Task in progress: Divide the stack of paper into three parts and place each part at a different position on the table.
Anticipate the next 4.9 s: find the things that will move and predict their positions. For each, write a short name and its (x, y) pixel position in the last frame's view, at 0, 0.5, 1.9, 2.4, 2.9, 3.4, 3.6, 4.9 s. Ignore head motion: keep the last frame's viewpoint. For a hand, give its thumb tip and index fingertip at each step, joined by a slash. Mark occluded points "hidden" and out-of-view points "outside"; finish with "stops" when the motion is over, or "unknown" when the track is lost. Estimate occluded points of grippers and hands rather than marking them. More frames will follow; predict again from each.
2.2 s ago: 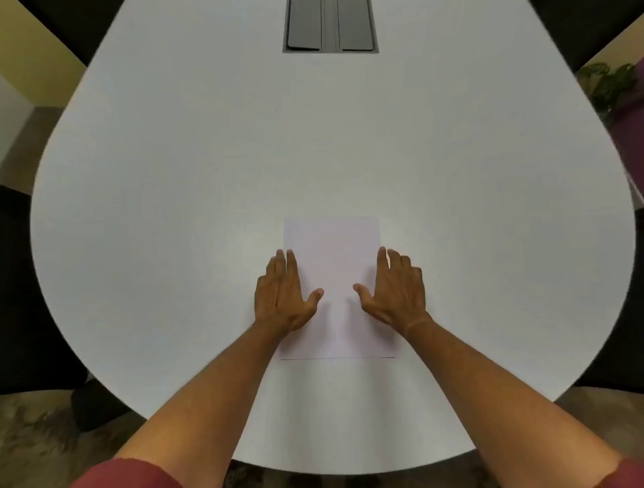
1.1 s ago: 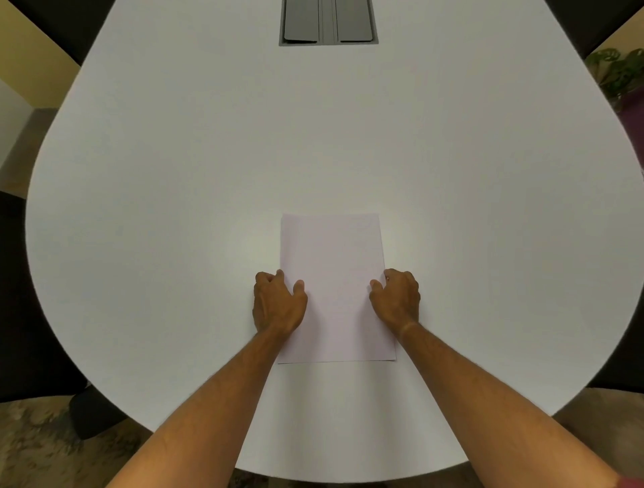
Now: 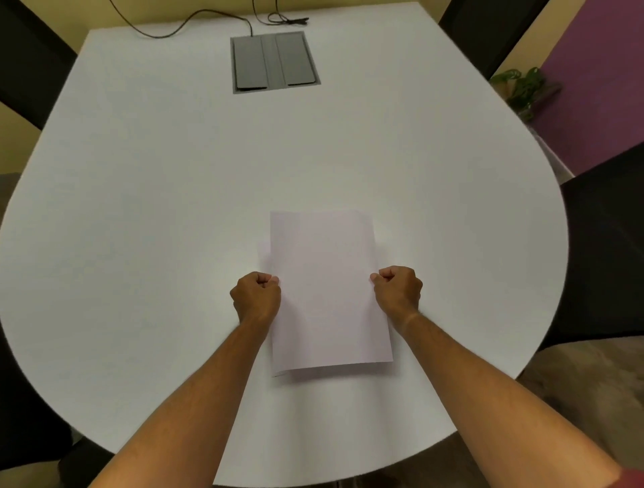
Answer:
white paper sheet: (327, 287) (399, 286) (464, 218) (454, 217) stops
left hand: (271, 278)/(273, 281) (336, 275)/(339, 279) (434, 245)/(440, 246) (432, 241)/(436, 242) (433, 242)/(435, 245) (452, 220)/(423, 202) (463, 213)/(435, 175) (330, 337)/(275, 286)
right hand: (377, 274)/(378, 283) (451, 268)/(450, 280) (481, 185)/(481, 190) (464, 186)/(463, 189) (461, 186)/(462, 188) (459, 189)/(467, 164) (465, 192)/(474, 153) (362, 314)/(385, 236)

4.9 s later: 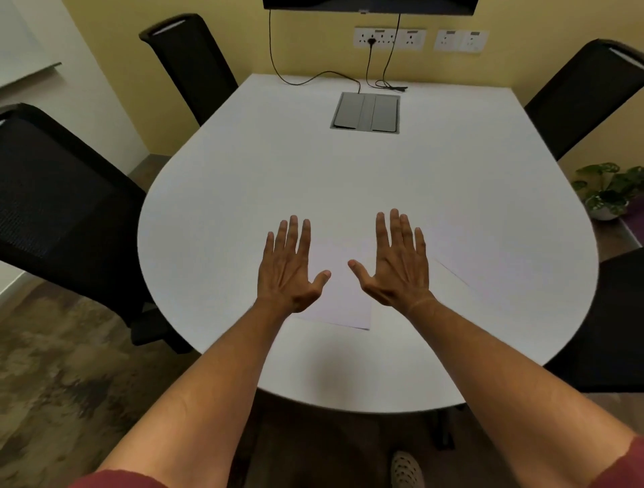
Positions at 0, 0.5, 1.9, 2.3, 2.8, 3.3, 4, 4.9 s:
white paper sheet: (338, 286) (338, 286) (333, 274) (332, 273) (333, 273) (333, 274) (327, 261) (232, 230)
left hand: (327, 267)/(304, 219) (308, 266)/(290, 225) (305, 263)/(295, 257) (304, 261)/(294, 254) (300, 261)/(297, 259) (299, 257)/(297, 259) (289, 247)/(289, 252) (205, 206)/(204, 209)
right hand: (353, 258)/(385, 213) (343, 259)/(373, 225) (358, 273)/(373, 275) (361, 271)/(373, 269) (366, 269)/(371, 268) (366, 270)/(367, 277) (362, 255)/(363, 260) (264, 229)/(267, 233)

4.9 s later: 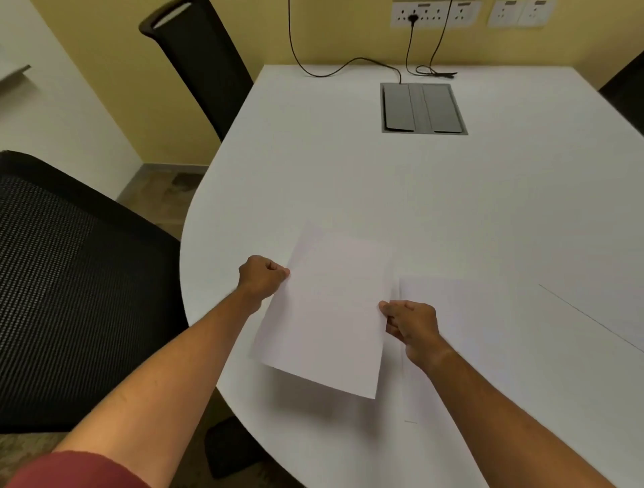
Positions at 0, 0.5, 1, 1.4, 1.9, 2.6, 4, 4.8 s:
white paper sheet: (330, 307) (290, 279) (293, 276) (292, 278) (290, 279) (297, 280) stops
left hand: (286, 273)/(283, 277) (267, 242)/(265, 244) (274, 238)/(273, 240) (275, 240)/(276, 240) (277, 239)/(277, 239) (299, 265)/(282, 229) (479, 369)/(444, 309) (446, 351)/(403, 317)
right hand: (380, 306)/(381, 308) (316, 297)/(320, 300) (307, 297)/(312, 301) (305, 299)/(312, 304) (301, 300)/(308, 308) (306, 293)/(335, 268) (526, 368)/(565, 316) (492, 358)/(518, 324)

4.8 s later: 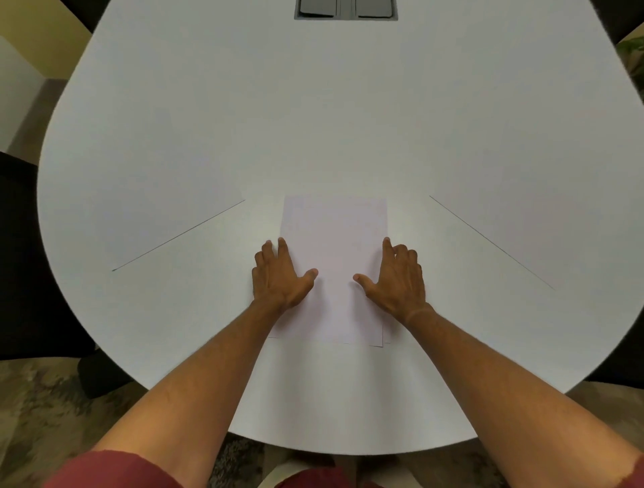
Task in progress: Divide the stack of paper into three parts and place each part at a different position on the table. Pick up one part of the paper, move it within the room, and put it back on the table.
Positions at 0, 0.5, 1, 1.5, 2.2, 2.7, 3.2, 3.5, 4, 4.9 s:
white paper sheet: (331, 269) (335, 270) (335, 266) (353, 242) (461, 233) outside outside hidden outside outside
left hand: (314, 269)/(276, 237) (302, 260)/(280, 248) (283, 255)/(283, 254) (289, 236)/(292, 237) (367, 203)/(369, 206) (641, 342)/outside outside outside outside outside
right hand: (356, 272)/(390, 238) (360, 281)/(385, 242) (379, 264)/(393, 247) (409, 243)/(410, 249) (559, 263)/(554, 267) outside unknown

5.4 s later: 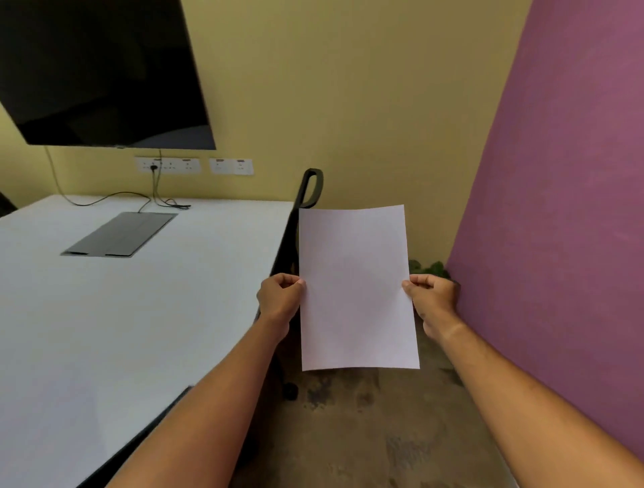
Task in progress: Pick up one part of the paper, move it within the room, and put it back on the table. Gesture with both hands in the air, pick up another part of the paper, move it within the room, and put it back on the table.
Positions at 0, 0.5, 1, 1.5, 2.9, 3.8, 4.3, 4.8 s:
white paper sheet: (356, 287) (283, 229) (243, 210) (207, 209) (226, 230) (221, 219) stops
left hand: (300, 282)/(304, 283) (237, 248)/(238, 247) (196, 242)/(197, 240) (171, 237)/(172, 236) (219, 250)/(219, 251) (216, 233)/(194, 226) (200, 219)/(176, 211) (182, 210)/(147, 199)
right hand: (402, 286)/(405, 280) (311, 227)/(311, 225) (257, 210)/(257, 208) (223, 210)/(222, 209) (236, 227)/(235, 227) (223, 230)/(225, 216) (208, 217)/(208, 200) (190, 206)/(182, 183)

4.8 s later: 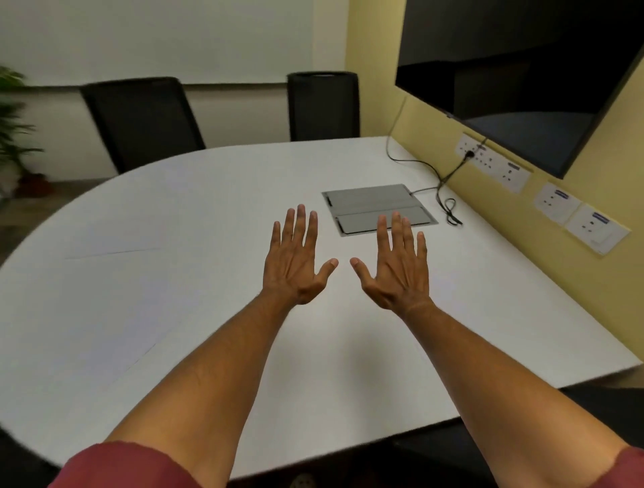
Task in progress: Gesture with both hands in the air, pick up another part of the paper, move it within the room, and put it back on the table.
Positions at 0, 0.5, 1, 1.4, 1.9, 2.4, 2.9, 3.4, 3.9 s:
left hand: (335, 256)/(311, 211) (146, 351)/(65, 284) unknown
right hand: (355, 257)/(386, 216) (170, 347)/(207, 258) outside unknown

